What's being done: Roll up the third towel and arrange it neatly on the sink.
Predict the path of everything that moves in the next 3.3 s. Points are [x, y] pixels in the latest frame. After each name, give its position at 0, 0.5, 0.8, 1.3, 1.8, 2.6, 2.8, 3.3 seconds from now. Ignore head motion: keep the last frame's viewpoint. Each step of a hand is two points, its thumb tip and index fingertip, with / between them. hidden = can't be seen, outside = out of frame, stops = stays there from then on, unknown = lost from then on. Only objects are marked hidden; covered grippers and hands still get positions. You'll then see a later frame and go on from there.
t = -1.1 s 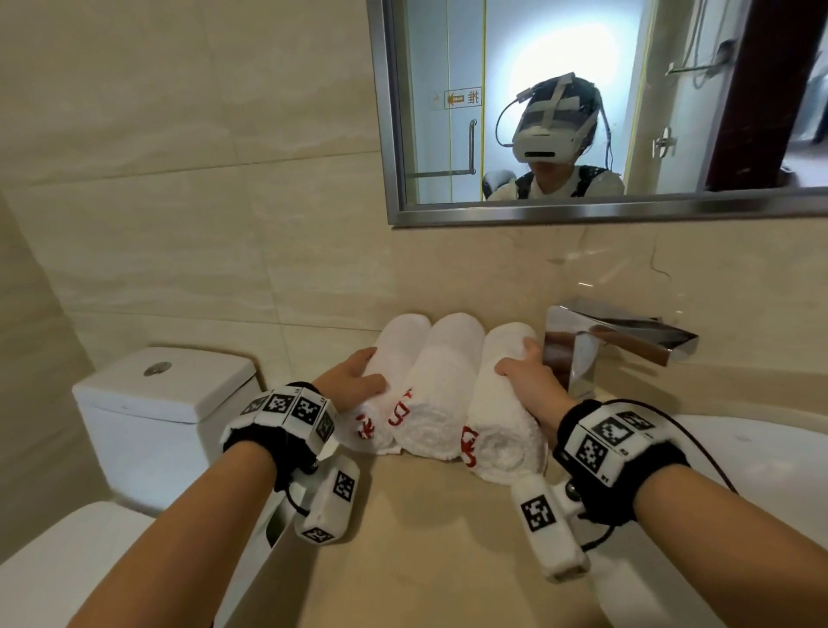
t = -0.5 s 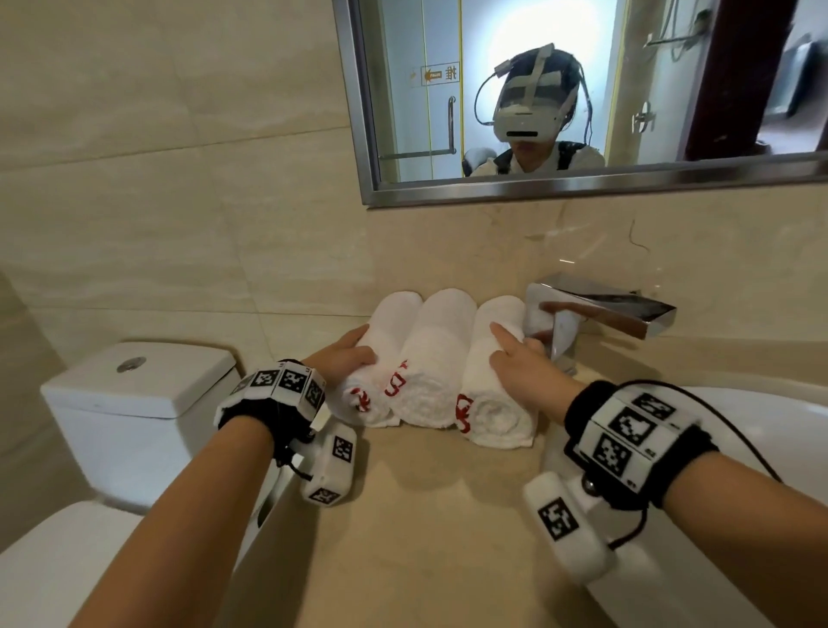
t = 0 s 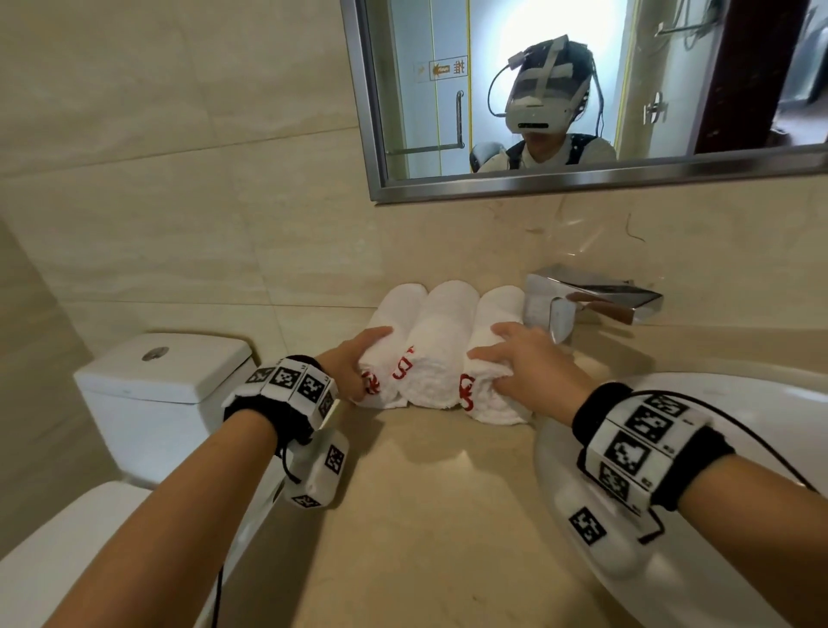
rolled white towel with red print: [391, 341] [389, 339] [390, 339] [389, 336] [398, 322] [390, 336] stops
rolled white towel with red print: [495, 350] [500, 328] [500, 328] [500, 328] [497, 344] [501, 325] [501, 325] [496, 350]
left hand: [363, 401]/[383, 332] [359, 395]/[382, 333] [352, 392]/[385, 336] [409, 347]/[390, 327] [416, 353]/[401, 334] [385, 361]/[369, 337] [390, 353]/[365, 334] [408, 353]/[370, 338]
right hand: [497, 376]/[464, 346] [438, 385]/[418, 346] [427, 372]/[413, 367] [476, 337]/[459, 305] [500, 377]/[458, 341] [420, 364]/[412, 367] [427, 382]/[404, 358] [485, 395]/[495, 329]

